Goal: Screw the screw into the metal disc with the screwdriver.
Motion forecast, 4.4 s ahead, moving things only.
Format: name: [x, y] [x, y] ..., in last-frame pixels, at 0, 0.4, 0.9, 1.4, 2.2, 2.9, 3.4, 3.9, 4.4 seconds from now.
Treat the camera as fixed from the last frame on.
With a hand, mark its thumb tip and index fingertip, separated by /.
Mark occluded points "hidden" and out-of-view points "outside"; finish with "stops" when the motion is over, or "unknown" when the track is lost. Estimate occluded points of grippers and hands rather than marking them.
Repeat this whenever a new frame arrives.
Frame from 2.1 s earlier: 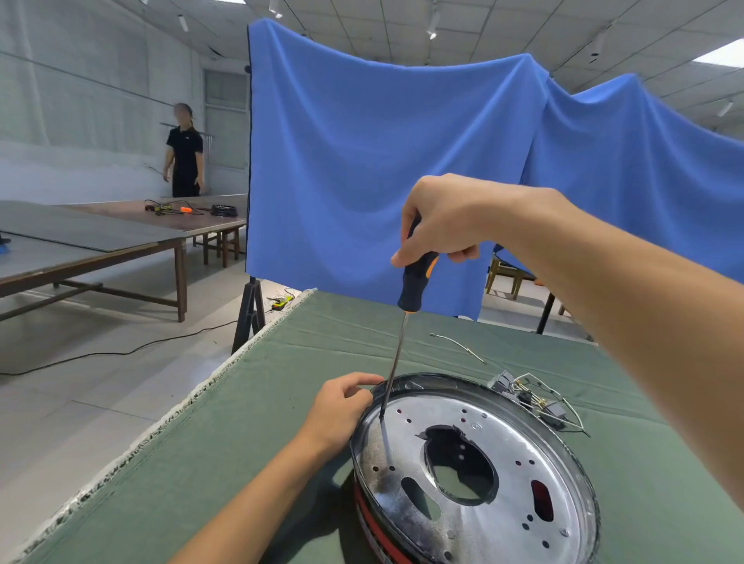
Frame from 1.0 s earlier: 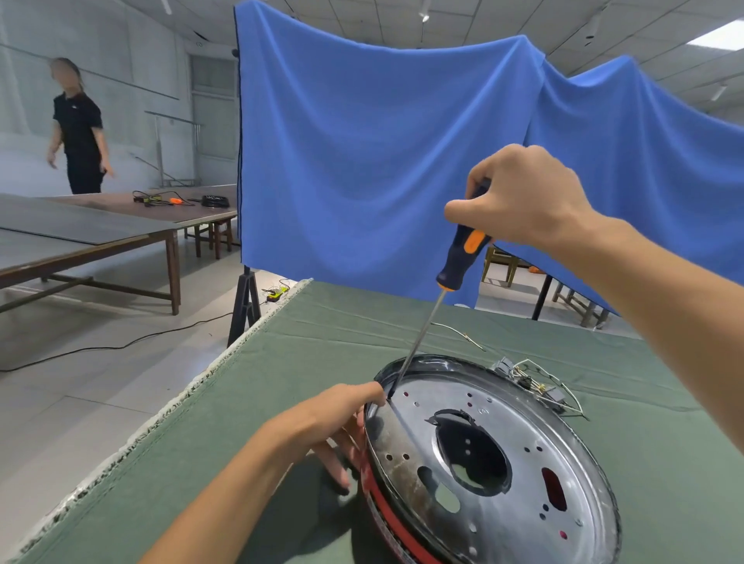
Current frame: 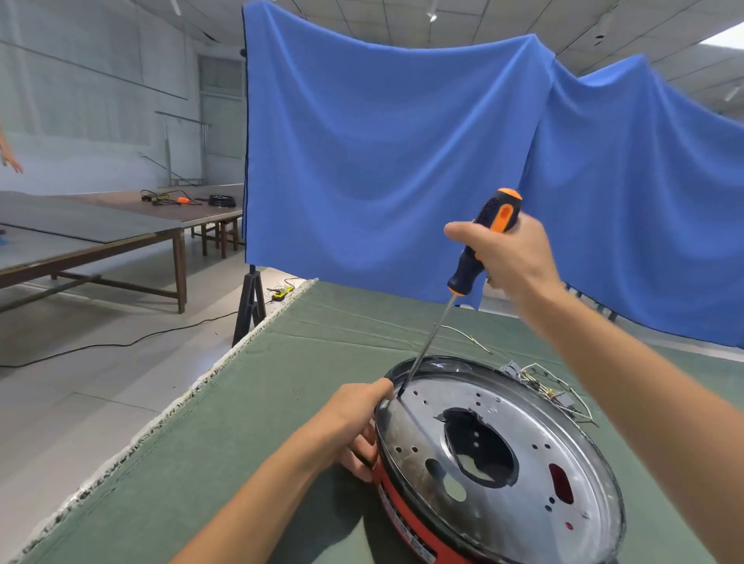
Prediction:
black and orange screwdriver: [463, 280] [433, 263] [465, 272] [515, 314] [498, 388] [521, 357] [491, 350] [490, 351] [533, 327]
metal disc with red plastic ring: [495, 467] [485, 466] [488, 474] [445, 407] [409, 388] [386, 332] [396, 333] [393, 335] [401, 342]
left hand: [392, 402]/[393, 419] [408, 406]/[412, 391] [379, 392]/[386, 361] [346, 374]/[360, 390] [331, 359]/[341, 371] [327, 341]/[341, 346] [358, 328]/[350, 354] [361, 330]/[355, 354] [348, 330]/[342, 352]
right hand: [448, 228]/[469, 240] [411, 268]/[417, 291] [440, 266]/[437, 294] [499, 302]/[494, 313] [515, 406]/[501, 402] [491, 367]/[508, 373] [495, 366]/[495, 371] [497, 364]/[492, 366] [509, 339]/[513, 344]

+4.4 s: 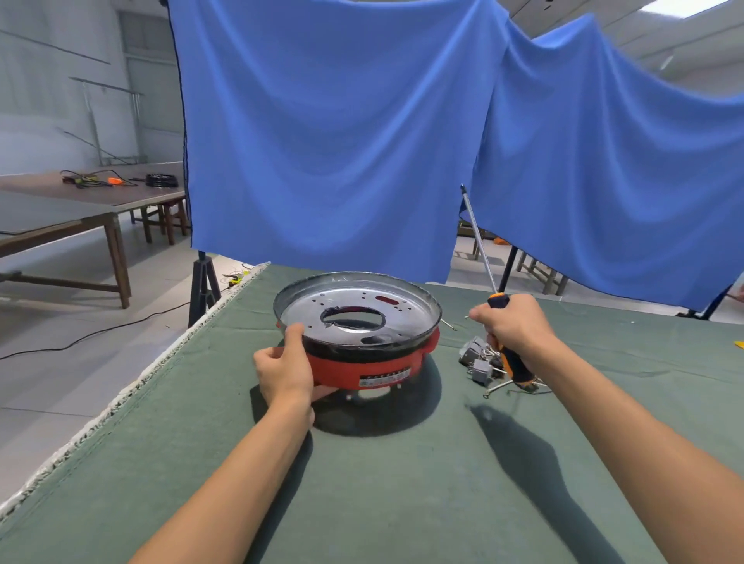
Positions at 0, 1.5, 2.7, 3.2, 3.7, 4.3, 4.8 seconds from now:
black and orange screwdriver: [498, 301] [443, 333] [427, 337] [432, 339] [431, 338] [396, 347] [394, 356]
metal disc with red plastic ring: [358, 330] [454, 468] stops
small screw: [468, 316] [399, 324] [392, 325] hidden hidden hidden [263, 304]
left hand: [299, 320]/[293, 345] [393, 335]/[399, 336] [388, 326]/[394, 319] [394, 326]/[402, 323] [381, 330]/[388, 337] [268, 308]/[278, 299] [269, 302]/[281, 298]
right hand: [473, 316]/[477, 321] [400, 323]/[421, 327] [390, 321]/[388, 336] [393, 327]/[399, 333] [391, 326]/[378, 337] [382, 347]/[379, 327] [380, 360]/[371, 337]

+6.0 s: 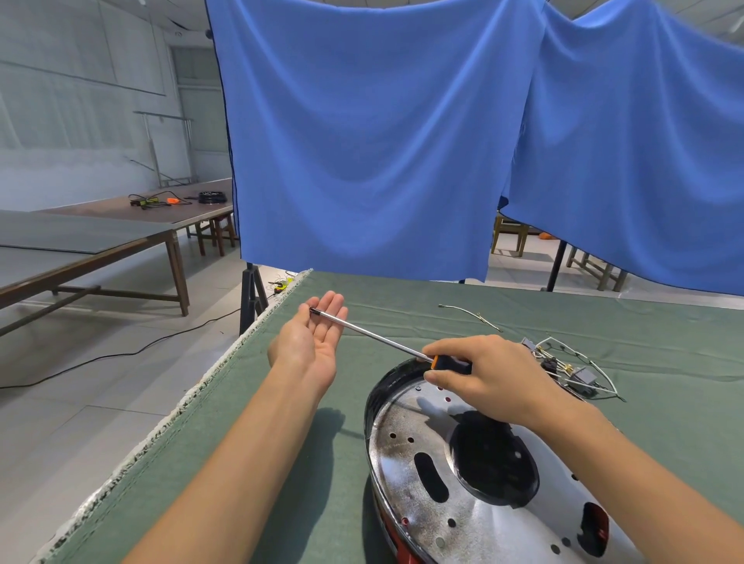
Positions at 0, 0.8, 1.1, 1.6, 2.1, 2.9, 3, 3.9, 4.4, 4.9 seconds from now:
black and orange screwdriver: [439, 363] [450, 373] [443, 335] [481, 301] [509, 295] [553, 294] [554, 303] [561, 303] [564, 301] [568, 300]
metal disc with red plastic ring: [502, 474] [502, 474] [502, 474] [502, 474] [510, 479] [415, 325] [409, 324] stops
small screw: [310, 309] [329, 276] [317, 281] [329, 309] [356, 311] [381, 285] [387, 301] [407, 367] [422, 380] [431, 384]
left hand: [309, 305]/[326, 300] [391, 318]/[406, 328] [383, 303]/[397, 311] [409, 297]/[423, 307] [401, 397]/[379, 411] [339, 319]/[328, 335] [337, 326]/[322, 333] [337, 336]/[327, 333] stops
right hand: [421, 367]/[414, 346] [425, 361]/[421, 376] [471, 316]/[416, 322] [464, 301]/[452, 292] [481, 292]/[475, 292] [528, 281]/[524, 290] [529, 290]/[529, 305] [543, 292]/[546, 315] [545, 295]/[553, 317] [545, 295]/[558, 319]

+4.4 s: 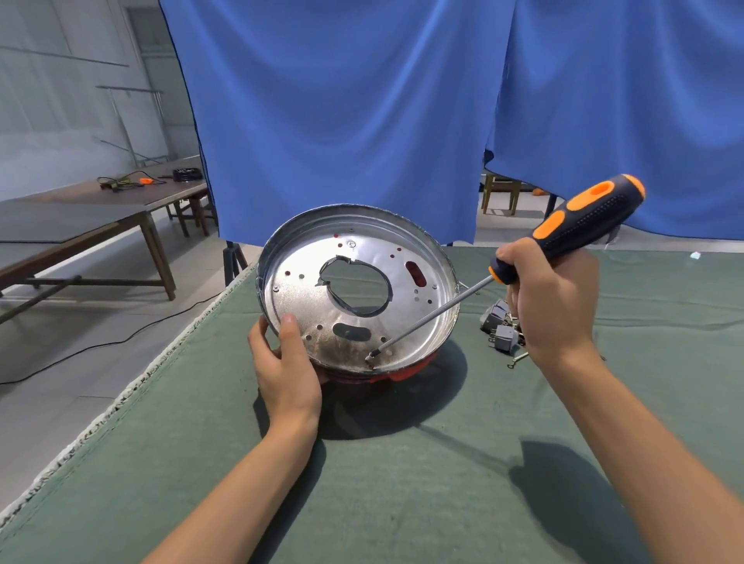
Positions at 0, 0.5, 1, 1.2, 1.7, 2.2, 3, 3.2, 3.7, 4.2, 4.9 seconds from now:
black and orange screwdriver: [525, 256] [529, 254] [507, 252] [486, 237] [453, 222] [433, 168] [408, 203] [402, 218] [412, 226] [399, 227] [415, 242]
metal disc with red plastic ring: [358, 293] [356, 293] [356, 296] [356, 296] [365, 297] [417, 331] [442, 371] [443, 387] [420, 380] [413, 388] [413, 388]
small screw: [370, 357] [376, 361] [375, 361] [377, 360] [384, 368] [408, 379] [384, 437] [383, 451] [377, 442] [372, 448] [369, 453]
left hand: [284, 315]/[273, 310] [285, 315]/[274, 311] [283, 318]/[273, 313] [288, 320]/[276, 311] [296, 326]/[293, 318] [335, 328]/[343, 333] [336, 345]/[354, 372] [335, 344]/[347, 372] [324, 347]/[302, 351] [366, 370]/[396, 366] [411, 368]/[415, 370]
right hand: [503, 249]/[514, 275] [504, 250]/[516, 277] [478, 250]/[491, 273] [431, 252]/[446, 259] [422, 246]/[434, 259] [380, 175]/[420, 189] [384, 228]/[395, 227] [378, 239]/[385, 222] [355, 239]/[414, 240] [367, 237]/[371, 239] [359, 128]/[399, 155]

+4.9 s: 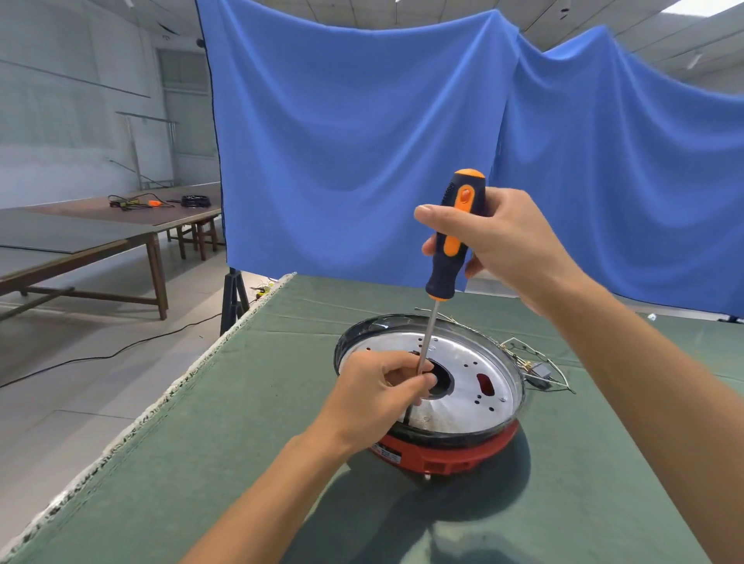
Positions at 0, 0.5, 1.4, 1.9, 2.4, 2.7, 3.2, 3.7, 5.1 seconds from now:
black and orange screwdriver: [442, 281] [437, 280] [425, 286] [424, 286] [435, 286] [433, 287] [431, 290] [441, 296] [439, 294]
left hand: [428, 375]/[431, 377] [421, 374]/[428, 391] [413, 393]/[404, 412] [390, 385]/[406, 403] [380, 389]/[397, 400] [379, 387]/[396, 398] [379, 387]/[395, 401] [377, 391]/[397, 403] [378, 392]/[396, 408]
right hand: [418, 207]/[439, 225] [407, 210]/[446, 198] [380, 196]/[429, 200] [400, 210]/[409, 203] [407, 198]/[459, 211] [414, 200]/[461, 211] [414, 222]/[437, 231] [427, 204]/[467, 207] [431, 207]/[460, 214]

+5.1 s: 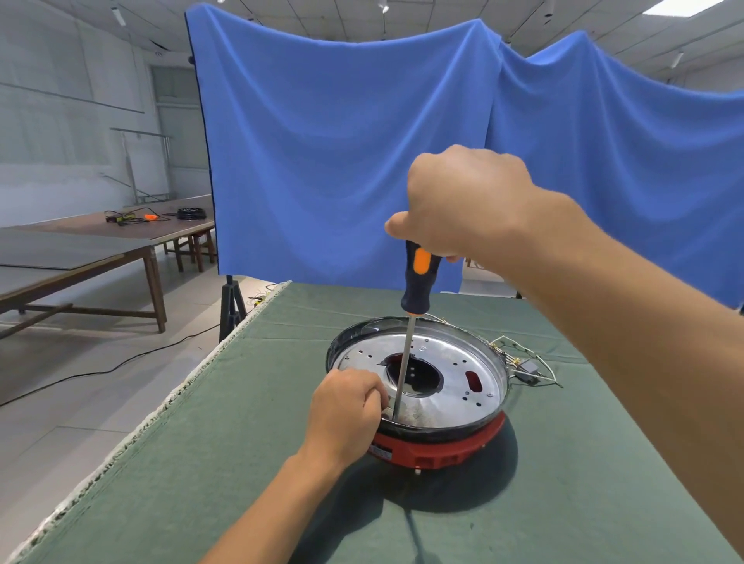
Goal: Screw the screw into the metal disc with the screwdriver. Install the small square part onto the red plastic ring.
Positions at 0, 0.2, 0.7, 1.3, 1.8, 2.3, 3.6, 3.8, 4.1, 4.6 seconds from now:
black and orange screwdriver: [416, 294] [408, 290] [415, 292] [409, 293] [397, 287] [404, 272] [517, 370] [536, 363] [539, 363] [515, 392]
metal disc with red plastic ring: [416, 391] [417, 391] [416, 391] [420, 391] [418, 392] [418, 391] [423, 390] [423, 348] [418, 335] [380, 360]
left hand: [367, 390]/[385, 405] [367, 390]/[387, 405] [368, 390]/[386, 403] [368, 388]/[386, 402] [379, 381]/[388, 405] [400, 366]/[404, 383] [454, 424]/[422, 416] [432, 347]/[421, 364] [332, 304]/[354, 319] [320, 380]/[331, 377]
right hand: [406, 214]/[431, 220] [401, 230]/[412, 238] [396, 238]/[420, 244] [394, 227]/[427, 218] [369, 240]/[400, 200] [380, 219]/[405, 207] [508, 365]/[522, 403] [526, 353]/[531, 395] [527, 351]/[525, 399] [511, 374]/[512, 393]

